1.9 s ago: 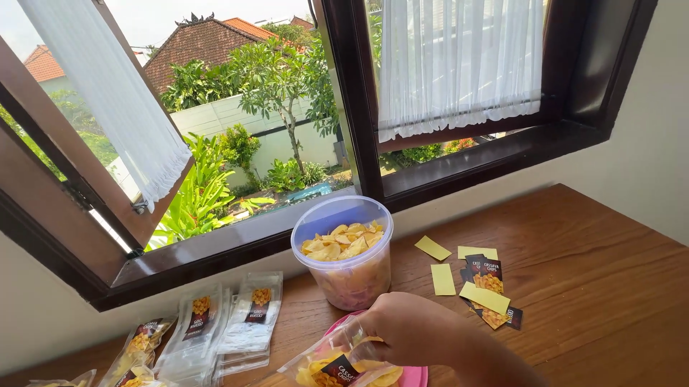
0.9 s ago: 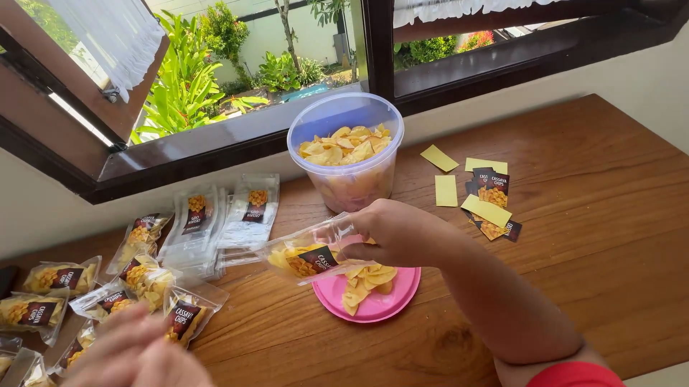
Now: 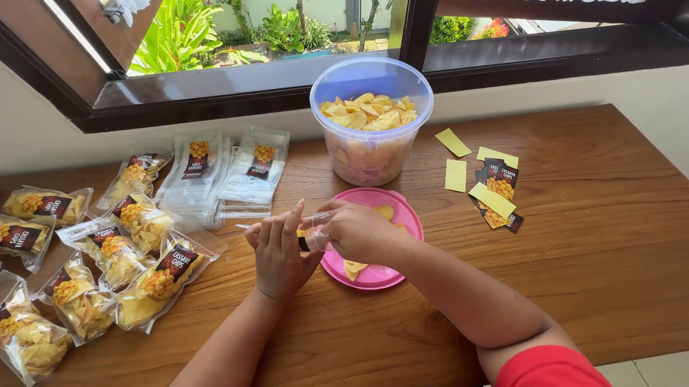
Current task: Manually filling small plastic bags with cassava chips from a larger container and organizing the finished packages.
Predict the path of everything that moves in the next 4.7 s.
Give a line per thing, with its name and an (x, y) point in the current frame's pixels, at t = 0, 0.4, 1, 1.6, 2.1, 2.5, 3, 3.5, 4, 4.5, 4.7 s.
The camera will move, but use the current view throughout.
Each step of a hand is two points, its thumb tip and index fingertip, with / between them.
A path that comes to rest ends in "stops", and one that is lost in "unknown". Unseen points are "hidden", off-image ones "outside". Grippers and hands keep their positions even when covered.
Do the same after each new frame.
clear zip bag of cassava chips: (296, 233) (291, 223) (270, 259) (275, 273) (284, 290) (294, 303) (287, 302) (296, 297) (302, 262) stops
yellow cassava chip: hidden hidden (340, 219) (350, 198) (311, 258) hidden hidden hidden hidden hidden hidden
left hand: (326, 234)/(301, 203) (308, 229)/(270, 189) (239, 228)/(283, 214) (264, 239)/(301, 231) (297, 267)/(320, 268) (307, 255)/(317, 276) (294, 246)/(298, 272) (308, 257)/(328, 252) (310, 256)/(315, 228) stops
right hand: (326, 242)/(327, 253) (341, 227)/(326, 222) (350, 223)/(336, 212) (361, 193)/(356, 189) (321, 253)/(327, 251) (325, 272)/(321, 275) (318, 264)/(322, 281) (314, 267)/(310, 273) (387, 226)/(379, 195) (382, 213)/(366, 198) (381, 212)/(378, 207)

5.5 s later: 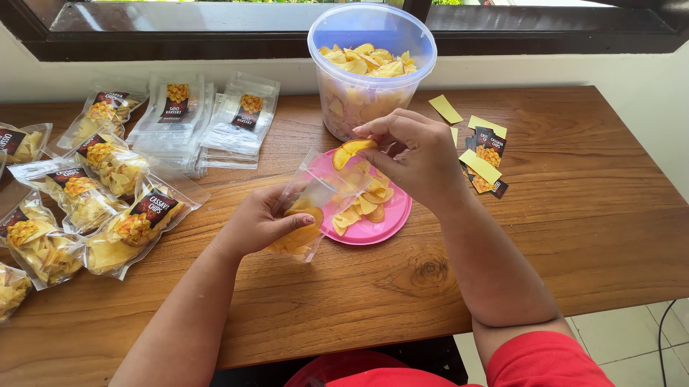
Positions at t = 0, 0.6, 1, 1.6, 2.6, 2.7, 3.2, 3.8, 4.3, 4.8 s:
clear zip bag of cassava chips: (307, 212) (312, 201) (316, 200) (318, 208) (307, 201) (307, 200) (298, 195) (292, 196) (296, 217) (302, 226)
yellow cassava chip: (350, 153) (344, 177) (328, 191) hidden hidden hidden hidden hidden hidden hidden
left hand: (319, 218)/(323, 192) (317, 221)/(312, 183) (322, 224)/(308, 192) (309, 204)/(325, 198) (309, 230)/(298, 201) (307, 225)/(295, 198) (305, 215)/(284, 199) (298, 211)/(276, 203) (306, 201)/(305, 182) (305, 200)/(307, 213)
right hand: (361, 153)/(359, 131) (364, 174)/(365, 164) (350, 186)/(355, 181) (343, 210)/(348, 209) (337, 202)/(343, 193) (338, 190)/(344, 189) (327, 185)/(332, 189) (312, 183)/(325, 194) (328, 189)/(325, 189) (322, 209)/(324, 202)

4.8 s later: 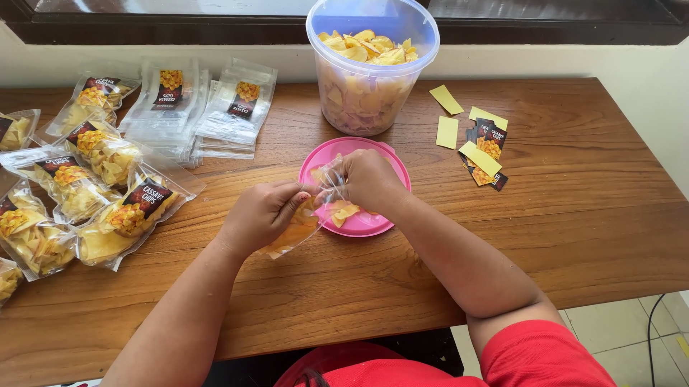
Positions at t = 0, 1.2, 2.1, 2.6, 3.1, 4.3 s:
clear zip bag of cassava chips: (300, 218) (295, 214) (291, 197) (290, 197) (290, 199) (266, 176)
yellow cassava chip: hidden hidden hidden hidden (363, 180) (378, 165)
left hand: (303, 192)/(306, 205) (295, 182)/(293, 201) (274, 165)/(290, 172) (274, 168)/(293, 170) (275, 169)/(294, 172) (266, 178)/(275, 146)
right hand: (321, 201)/(323, 194) (320, 189)/(299, 193) (385, 197)/(362, 172) (375, 180)/(368, 157) (372, 184)/(366, 162) (388, 168)/(373, 149)

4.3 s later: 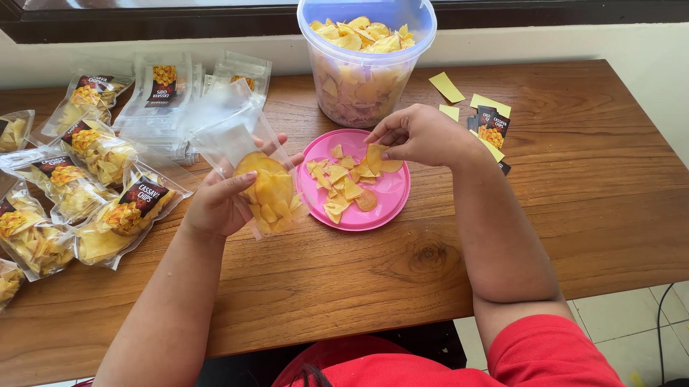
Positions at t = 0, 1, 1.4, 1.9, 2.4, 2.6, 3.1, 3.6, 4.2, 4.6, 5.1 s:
clear zip bag of cassava chips: (258, 172) (285, 172) (294, 178) (295, 182) (296, 179) (293, 175) (297, 180) (300, 185) (301, 194) (303, 198) (299, 215)
yellow cassava chip: (375, 157) (344, 147) (325, 166) (311, 176) (309, 174) hidden hidden hidden hidden hidden hidden
left hand: (258, 174)/(267, 141) (315, 204)/(275, 140) (316, 199)/(283, 150) (312, 208)/(287, 157) (309, 197)/(291, 156) (306, 192)/(285, 155) (301, 195)/(293, 161) (295, 187)/(308, 166) (292, 186)/(303, 173) (290, 180)/(301, 170) (292, 179)/(302, 196)
right hand: (385, 159)/(368, 141) (349, 155)/(353, 128) (330, 161)/(327, 147) (324, 183)/(333, 166) (326, 160)/(331, 166) (325, 157)/(333, 164) (308, 174)/(317, 181) (311, 177)/(316, 180) (303, 182)/(303, 182) (309, 190)/(309, 188) (310, 211)/(337, 216)

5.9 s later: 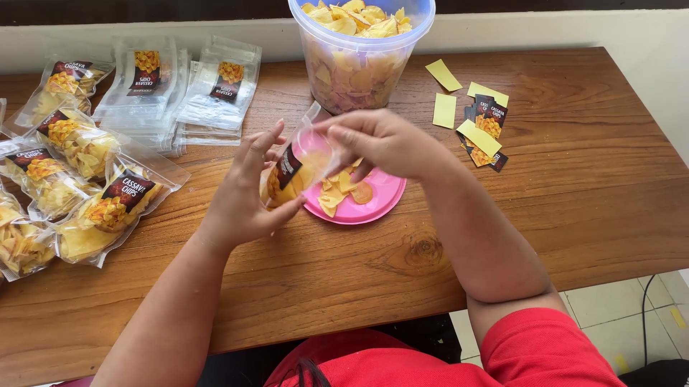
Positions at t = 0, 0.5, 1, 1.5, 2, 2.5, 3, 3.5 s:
clear zip bag of cassava chips: (295, 167) (255, 183) (259, 188) (266, 231) (267, 241) (265, 239) (266, 238) (266, 230)
small cassava chip: (359, 153) (357, 156) (355, 147) (330, 193) (311, 225) (295, 236) (287, 232) hidden
left hand: (304, 202)/(279, 125) (220, 156)/(284, 145) (224, 154)/(284, 145) (281, 192)/(311, 206) (287, 209)/(312, 219) (287, 205)/(309, 222) (289, 195)/(311, 212) (276, 181)/(300, 211)
right hand: (334, 133)/(314, 132) (362, 169)/(352, 150) (365, 146)/(359, 141) (331, 185)/(325, 178) (317, 217)/(310, 215) (308, 234)/(306, 225) (294, 221)/(298, 211) (317, 173)/(292, 209)

